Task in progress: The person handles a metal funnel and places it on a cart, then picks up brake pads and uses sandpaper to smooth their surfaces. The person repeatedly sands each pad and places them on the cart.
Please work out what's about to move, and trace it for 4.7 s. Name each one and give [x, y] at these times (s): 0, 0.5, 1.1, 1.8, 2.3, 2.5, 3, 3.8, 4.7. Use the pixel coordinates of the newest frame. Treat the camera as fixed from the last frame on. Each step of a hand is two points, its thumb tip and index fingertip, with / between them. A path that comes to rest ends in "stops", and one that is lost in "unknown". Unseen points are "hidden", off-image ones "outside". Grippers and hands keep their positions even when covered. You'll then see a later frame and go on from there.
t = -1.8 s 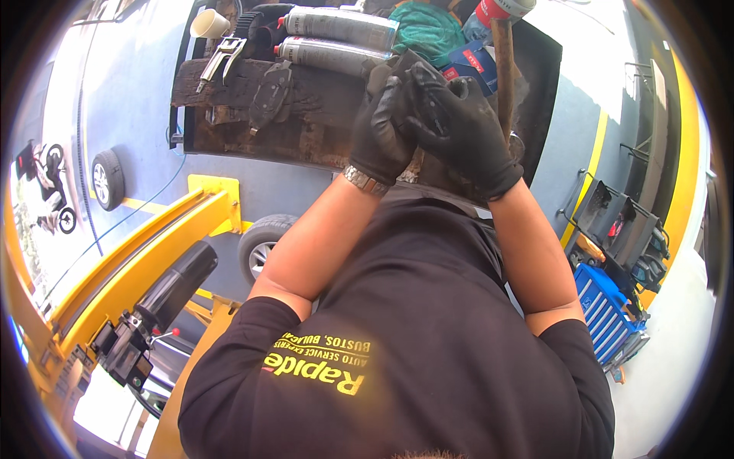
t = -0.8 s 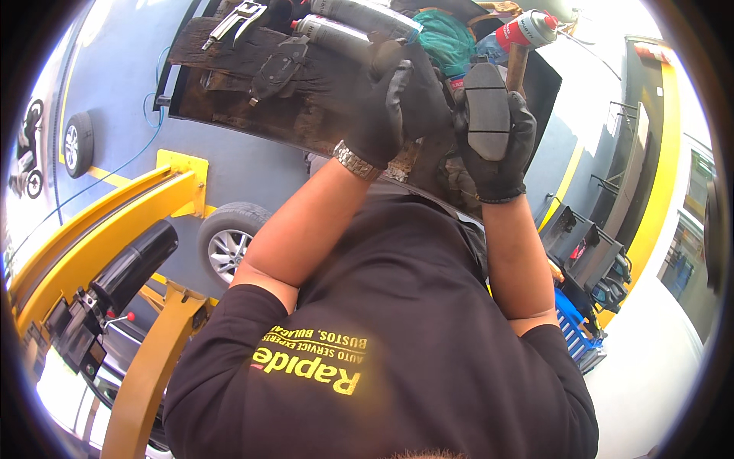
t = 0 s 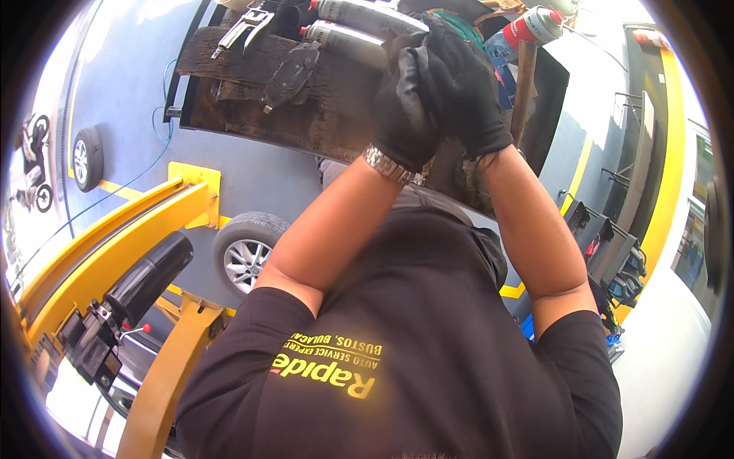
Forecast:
dark grooved brake pad: hidden hidden hidden [529, 118] [451, 141] [442, 139] [449, 130] [454, 114] [477, 133]
gray sandpaper sheet: [411, 55] [440, 84] [425, 58] [382, 132] [395, 138] [413, 138] [437, 125] [470, 145] [496, 150]
left hand: [421, 57]/[438, 44] [416, 48]/[450, 42] [422, 63]/[453, 53] [382, 113]/[382, 98] [399, 119]/[405, 104] [406, 105]/[421, 102] [439, 125]/[443, 91] [436, 93]/[463, 97] [481, 117]/[496, 102]
right hand: [432, 47]/[436, 34] [434, 43]/[443, 24] [443, 69]/[442, 40] [548, 83]/[502, 47] [452, 147]/[451, 132] [435, 142]/[440, 124] [440, 141]/[439, 111] [477, 154]/[477, 131] [487, 158]/[499, 124]

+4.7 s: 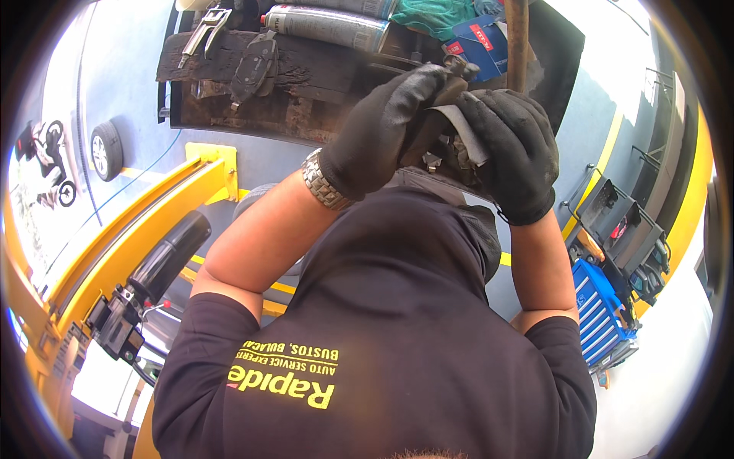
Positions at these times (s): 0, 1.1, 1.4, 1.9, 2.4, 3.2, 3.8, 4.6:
dark grooved brake pad: [434, 112] [430, 111] [431, 123] [442, 127] [416, 153] [438, 126] [402, 120] [401, 122]
gray sandpaper sheet: [462, 131] [441, 161] [438, 168] [452, 176] [494, 147] [444, 177] [411, 186] [426, 203]
left hand: [432, 94]/[460, 71] [425, 130]/[431, 77] [429, 149]/[441, 91] [441, 154]/[458, 99] [403, 108]/[435, 92] [431, 132]/[450, 94] [359, 68]/[408, 75] [355, 73]/[398, 67]
right hand: [456, 139]/[460, 99] [441, 159]/[442, 125] [440, 171]/[435, 142] [459, 168]/[451, 137] [491, 157]/[490, 132] [454, 168]/[443, 138] [427, 188]/[406, 154] [444, 192]/[426, 166]

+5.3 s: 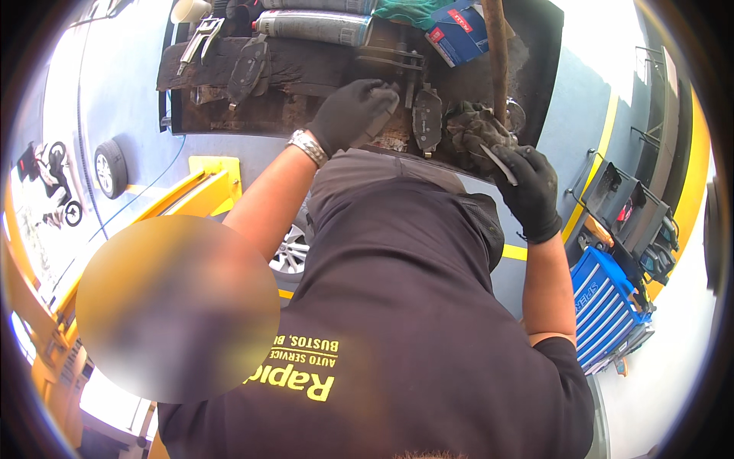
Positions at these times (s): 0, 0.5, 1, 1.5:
gray sandpaper sheet: [500, 164] [523, 184] [463, 137] [473, 117]
dark grooved brake pad: [427, 118] [431, 133] [437, 114] [422, 118]
left hand: [389, 108]/[375, 75] [429, 138]/[442, 127] [442, 129]/[448, 96] [408, 109]/[432, 98]
right hand: [502, 167]/[499, 148] [516, 181]/[520, 165] [471, 140]/[469, 112] [475, 129]/[471, 98]

